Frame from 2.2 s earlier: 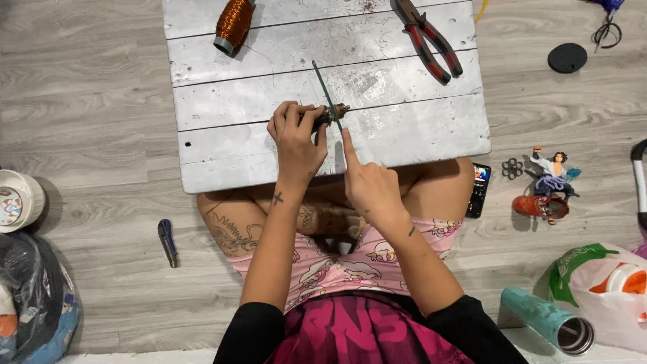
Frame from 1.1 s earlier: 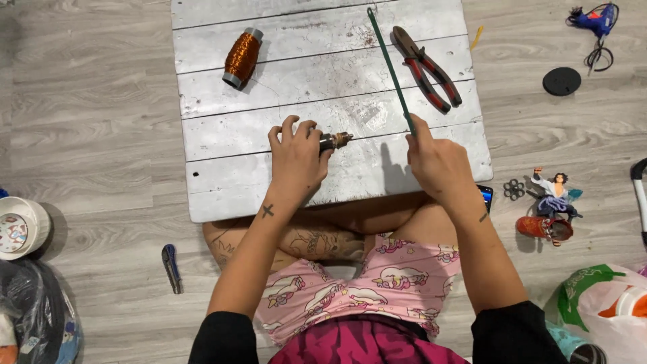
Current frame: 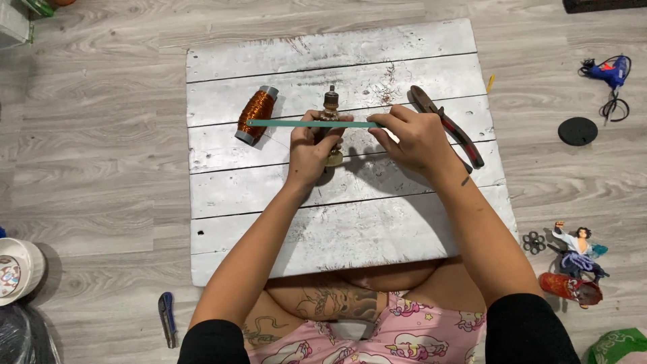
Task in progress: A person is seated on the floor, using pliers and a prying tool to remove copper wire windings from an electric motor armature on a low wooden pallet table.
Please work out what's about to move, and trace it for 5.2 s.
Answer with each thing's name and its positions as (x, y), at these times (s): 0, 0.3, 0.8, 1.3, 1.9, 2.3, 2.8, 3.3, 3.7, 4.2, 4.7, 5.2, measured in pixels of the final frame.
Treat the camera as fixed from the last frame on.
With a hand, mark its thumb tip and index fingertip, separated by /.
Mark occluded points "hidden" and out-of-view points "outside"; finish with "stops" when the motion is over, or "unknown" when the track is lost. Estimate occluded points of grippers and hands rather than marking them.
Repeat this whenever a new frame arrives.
electric motor armature: (331, 128) (332, 132) (328, 135) (331, 142) (332, 145) (333, 148) (332, 141) (332, 137) (331, 135) (339, 142) (337, 144) (325, 132)
green hacksaw blade: (339, 124) (337, 129) (338, 133) (333, 140) (335, 142) (334, 146) (334, 139) (337, 136) (337, 133) (336, 132) (340, 140) (365, 87)
left hand: (346, 126)/(339, 121) (349, 131)/(336, 120) (353, 145)/(342, 131) (351, 152)/(343, 138) (357, 153)/(349, 139) (358, 160)/(352, 143) (357, 150)/(342, 140) (359, 145)/(340, 142) (360, 145)/(338, 145) (350, 146)/(349, 129) (350, 150)/(342, 129) (320, 110)/(324, 122)
right hand: (370, 127)/(371, 119) (367, 130)/(371, 125) (371, 145)/(379, 152) (360, 154)/(365, 174) (358, 156)/(357, 177) (357, 159)/(362, 178) (357, 153)/(358, 172) (357, 149)/(360, 171) (358, 147)/(359, 171) (357, 148)/(361, 169) (368, 154)/(375, 178) (380, 119)/(365, 127)

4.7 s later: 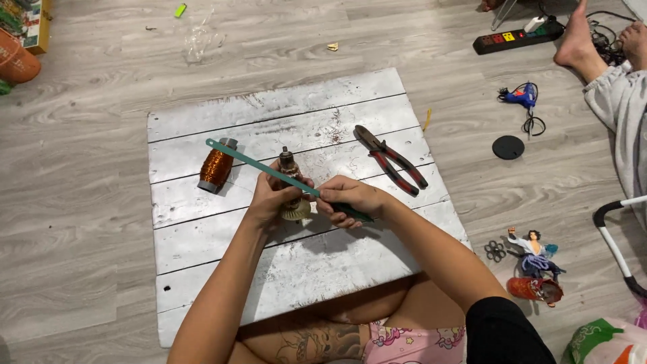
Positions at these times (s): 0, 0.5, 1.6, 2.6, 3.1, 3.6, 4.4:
electric motor armature: (292, 186) (281, 177) (297, 180) (287, 181) (290, 184) (287, 179) (287, 177)
green hacksaw blade: (293, 182) (309, 135) (303, 171) (295, 186) (295, 187) (292, 181) (292, 177)
left hand: (304, 190)/(296, 172) (273, 158)/(278, 168) (305, 183)/(297, 160) (315, 188)/(304, 176) (313, 188)/(301, 177) (311, 184)/(293, 173) (310, 180)/(291, 169)
right hand: (319, 191)/(329, 211) (325, 160)/(314, 168) (326, 168)/(323, 163) (318, 186)/(325, 189) (322, 185)/(331, 199) (318, 183)/(327, 200) (316, 180)/(324, 199)

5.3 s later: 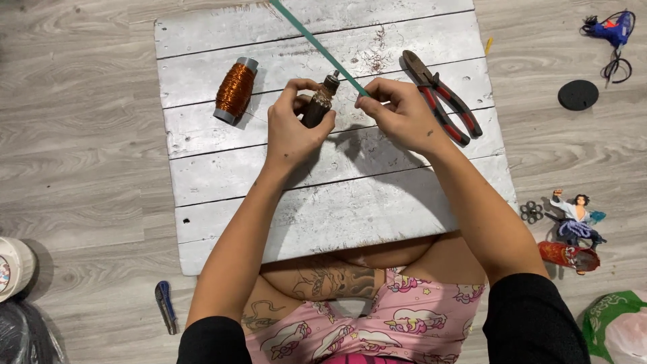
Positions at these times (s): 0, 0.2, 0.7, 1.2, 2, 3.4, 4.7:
green hacksaw blade: (339, 68) (358, 74) (341, 102) (338, 114) (333, 112) (339, 137) (349, 110)
left hand: (330, 115)/(320, 89) (329, 121)/(316, 100) (326, 121)/(315, 106) (331, 121)/(322, 102) (324, 123)/(313, 110) stops
right hand: (360, 99)/(355, 106) (368, 91)/(354, 105) (354, 129)/(337, 89) (349, 138)/(334, 101) (345, 133)/(329, 100) (351, 166)/(340, 131) (355, 127)/(353, 63)

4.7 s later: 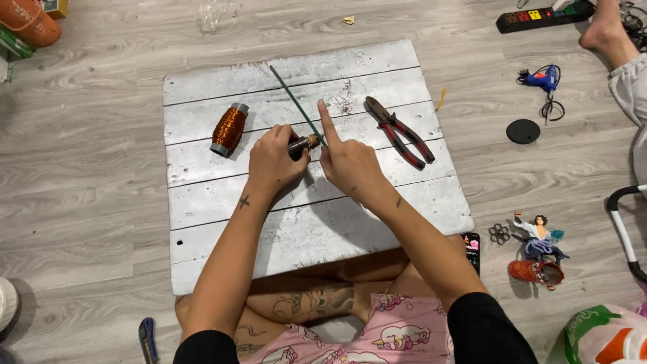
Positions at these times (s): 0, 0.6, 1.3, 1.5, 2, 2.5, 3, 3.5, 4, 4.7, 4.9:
green hacksaw blade: (320, 138) (328, 99) (316, 141) (314, 144) (311, 145) (313, 152) (316, 160) (324, 177) (316, 156) (311, 152) (310, 151)
left hand: (305, 154)/(294, 143) (273, 121)/(283, 131) (301, 154)/(296, 137) (300, 151)/(296, 134) (302, 150)/(296, 136) stops
right hand: (326, 151)/(321, 103) (336, 134)/(329, 106) (322, 160)/(314, 125) (319, 162)/(314, 128) (315, 161)/(310, 130) (315, 167)/(310, 136) (320, 175)/(313, 145) (331, 205)/(323, 167) (323, 179)/(317, 144) (315, 171)/(309, 139) (313, 166)/(308, 135)

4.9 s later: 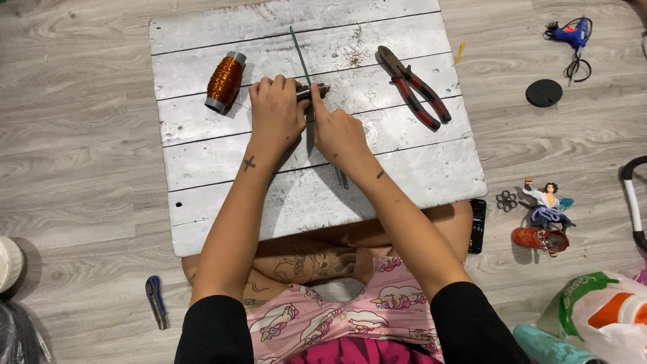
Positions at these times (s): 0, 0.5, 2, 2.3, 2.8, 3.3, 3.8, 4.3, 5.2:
electric motor armature: (302, 93) (303, 94) (295, 85) (294, 88) (291, 88) (288, 84) (284, 82) (291, 78) (288, 95)
green hacksaw blade: (316, 105) (327, 137) (296, 83) (295, 88) (291, 86) (291, 80) (294, 70) (294, 61) (311, 90)
left hand: (306, 103)/(296, 90) (307, 103)/(295, 91) (312, 87)/(301, 76) (320, 95)/(309, 85) (316, 85)/(302, 83) (315, 80)/(290, 103) (311, 79)/(294, 94) (302, 85)/(286, 76) (294, 100)/(287, 87)
right hand: (319, 123)/(314, 87) (338, 169)/(327, 129) (322, 85)/(322, 83) (319, 91)/(321, 94) (318, 91)/(314, 89) (316, 87)/(311, 83) (312, 84)/(309, 85) (325, 80)/(318, 80) (320, 116)/(311, 80)

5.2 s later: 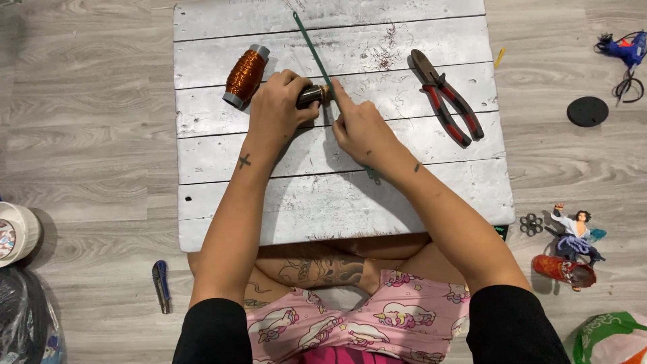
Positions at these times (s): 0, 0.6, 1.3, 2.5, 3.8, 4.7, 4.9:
green hacksaw blade: (334, 94) (325, 100) (325, 101) (322, 96) (323, 99) (338, 153) (337, 146)
right hand: (340, 123)/(335, 83) (330, 129)/(324, 90) (330, 126)/(327, 89) (326, 117)/(322, 80) (326, 111)/(318, 75) (346, 177)/(333, 133) (345, 172)/(334, 129)

